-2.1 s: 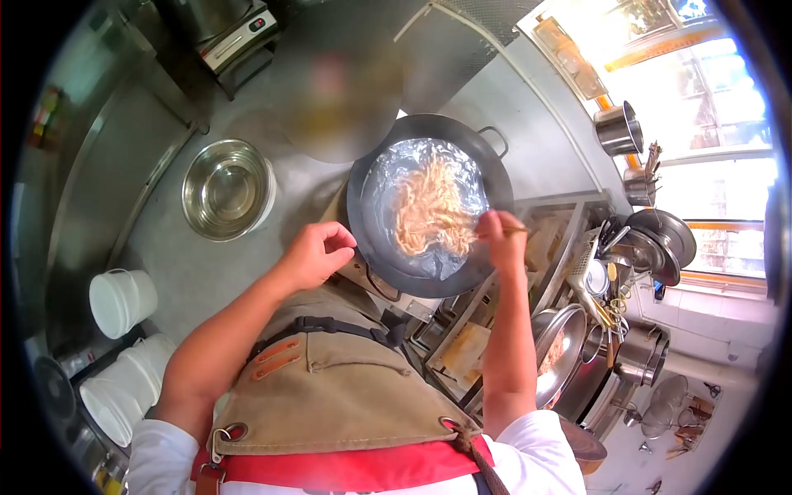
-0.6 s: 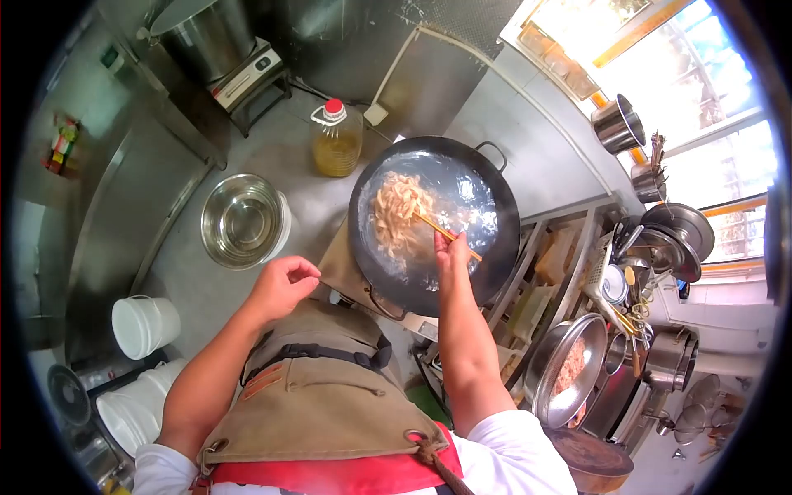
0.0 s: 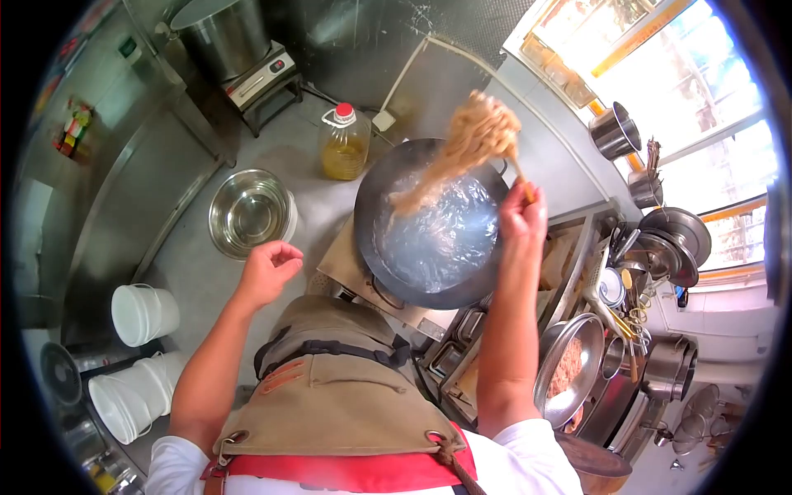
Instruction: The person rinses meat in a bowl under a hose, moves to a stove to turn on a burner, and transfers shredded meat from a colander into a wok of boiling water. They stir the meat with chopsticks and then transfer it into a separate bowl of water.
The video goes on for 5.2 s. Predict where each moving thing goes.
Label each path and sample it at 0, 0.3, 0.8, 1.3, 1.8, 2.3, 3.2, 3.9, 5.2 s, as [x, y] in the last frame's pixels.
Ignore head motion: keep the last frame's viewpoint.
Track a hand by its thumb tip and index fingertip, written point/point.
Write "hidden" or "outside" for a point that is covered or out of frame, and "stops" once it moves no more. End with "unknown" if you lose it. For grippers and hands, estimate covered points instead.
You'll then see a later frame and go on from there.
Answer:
pair of wooden chopsticks: [520, 177] [604, 113] hidden hidden hidden [230, 30] [255, 238] [279, 249] [435, 253]
large bunch of blanched meat strips: [468, 142] [525, 81] [570, 46] [531, 44] [355, 7] [226, 82] [262, 220] [298, 222] [291, 221]
steel mixing bowl: [250, 214] [250, 214] [250, 214] [250, 214] [250, 214] [250, 214] [249, 218] [282, 214] [291, 216]
left hand: [300, 262]/[300, 258] [294, 272]/[294, 267] [257, 267]/[258, 261] [235, 269]/[235, 262] [190, 290]/[190, 285] [179, 320]/[178, 318] [212, 220]/[225, 219] [242, 229]/[254, 227] [210, 309]/[213, 308]
right hand: [540, 188]/[530, 182] [625, 143]/[620, 135] unknown

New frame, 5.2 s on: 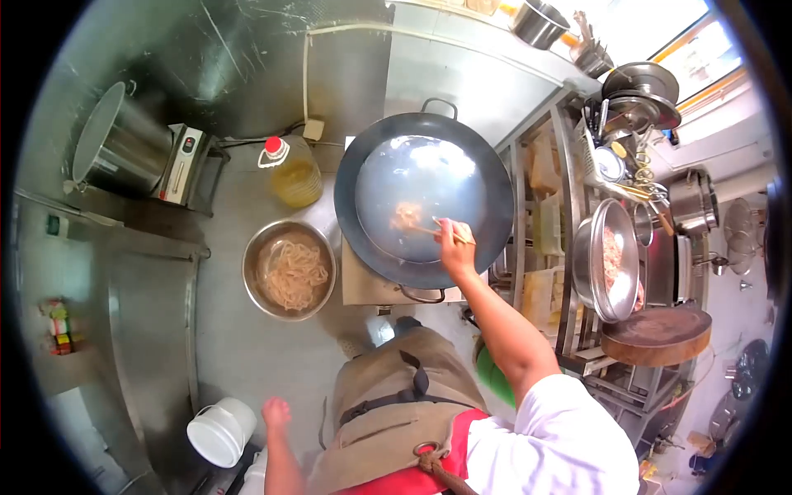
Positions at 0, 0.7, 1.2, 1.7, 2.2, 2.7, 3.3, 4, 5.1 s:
pair of wooden chopsticks: [442, 231] [432, 188] [477, 149] [384, 130] [300, 243] [456, 206] [436, 191] [441, 148] [321, 282]
small clump of blanched meat strips: [407, 217] [379, 182] [415, 130] [323, 139] [271, 269] hidden hidden hidden hidden
small scrap of blanched meat: hidden hidden hidden hidden hidden hidden [385, 191] [376, 145] hidden
left hand: [276, 398]/[278, 395] [296, 405]/[295, 403] [290, 404]/[292, 403] [288, 412]/[290, 411] [309, 439]/[309, 437] [297, 422]/[295, 417] [300, 421]/[296, 416] [315, 418]/[318, 418] [279, 409]/[281, 410]
right hand: [445, 225]/[441, 224] [453, 181]/[441, 185] [514, 151]/[499, 154] [446, 137]/[431, 146] [298, 228]/[299, 238] [464, 196]/[461, 208] [449, 180]/[440, 185] [481, 151]/[471, 155] [314, 269]/[318, 277]

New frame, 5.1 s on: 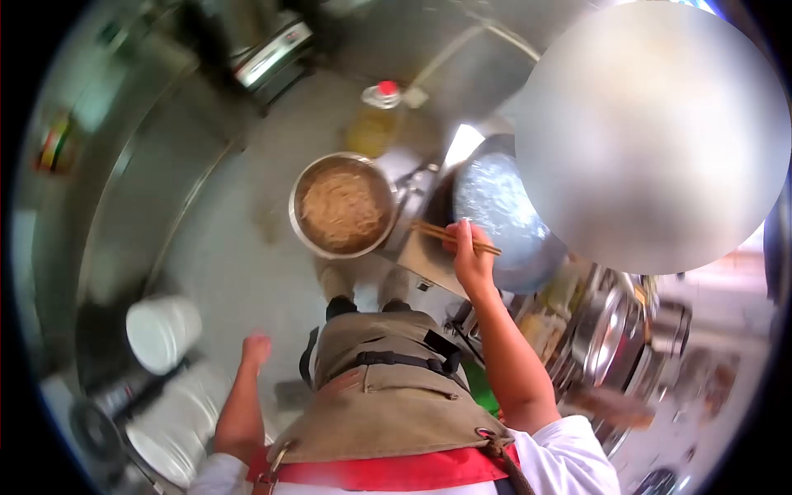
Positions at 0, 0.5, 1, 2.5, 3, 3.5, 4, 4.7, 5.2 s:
pair of wooden chopsticks: [455, 238] [569, 357] [580, 401] [618, 401] [647, 393] [674, 384] [696, 374] [678, 381] [668, 386]
bunch of raw pink meat strips: hidden [644, 361] [634, 367] [704, 360] [710, 359] [717, 358] [723, 356] [699, 365] [682, 366]
left hand: [268, 339]/[268, 341] [480, 273]/[473, 253] [620, 362]/[627, 351] [725, 365]/[731, 359] unknown
right hand: [461, 224]/[449, 232] [584, 353]/[566, 349] [584, 402]/[578, 398] [632, 396]/[632, 391] unknown

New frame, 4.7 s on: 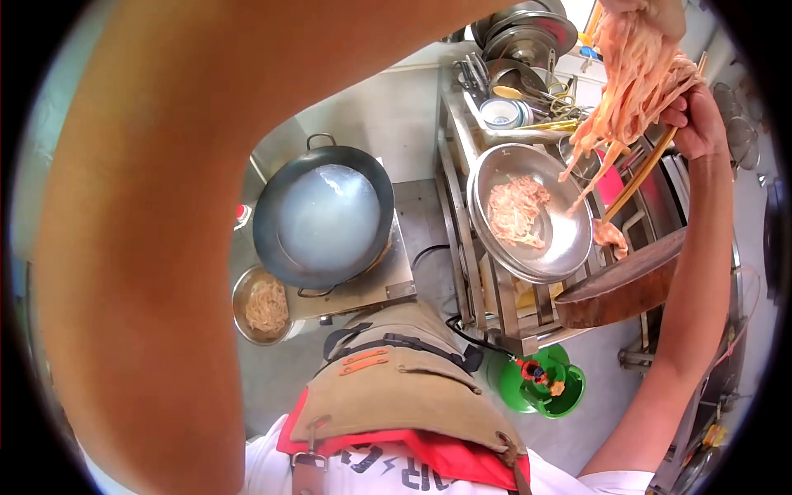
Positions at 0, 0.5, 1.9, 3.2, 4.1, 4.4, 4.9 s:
pair of wooden chopsticks: [653, 153] [644, 181] [622, 188] [567, 57] [331, 178] [329, 168] [321, 222]
bunch of raw pink meat strips: [635, 80] [618, 126] [591, 143] outside [270, 191] [270, 204] [282, 210]
left hand: [555, 35]/[554, 25] [595, 75]/[597, 67] [581, 106]/[580, 102] outside [252, 182]/[254, 182] [256, 191]/[255, 192] [268, 193]/[269, 195]
right hand: [676, 65]/[664, 57] [669, 100]/[657, 96] [633, 121]/[622, 108] outside [312, 163]/[316, 169] [308, 175]/[317, 170] [307, 189]/[302, 194]

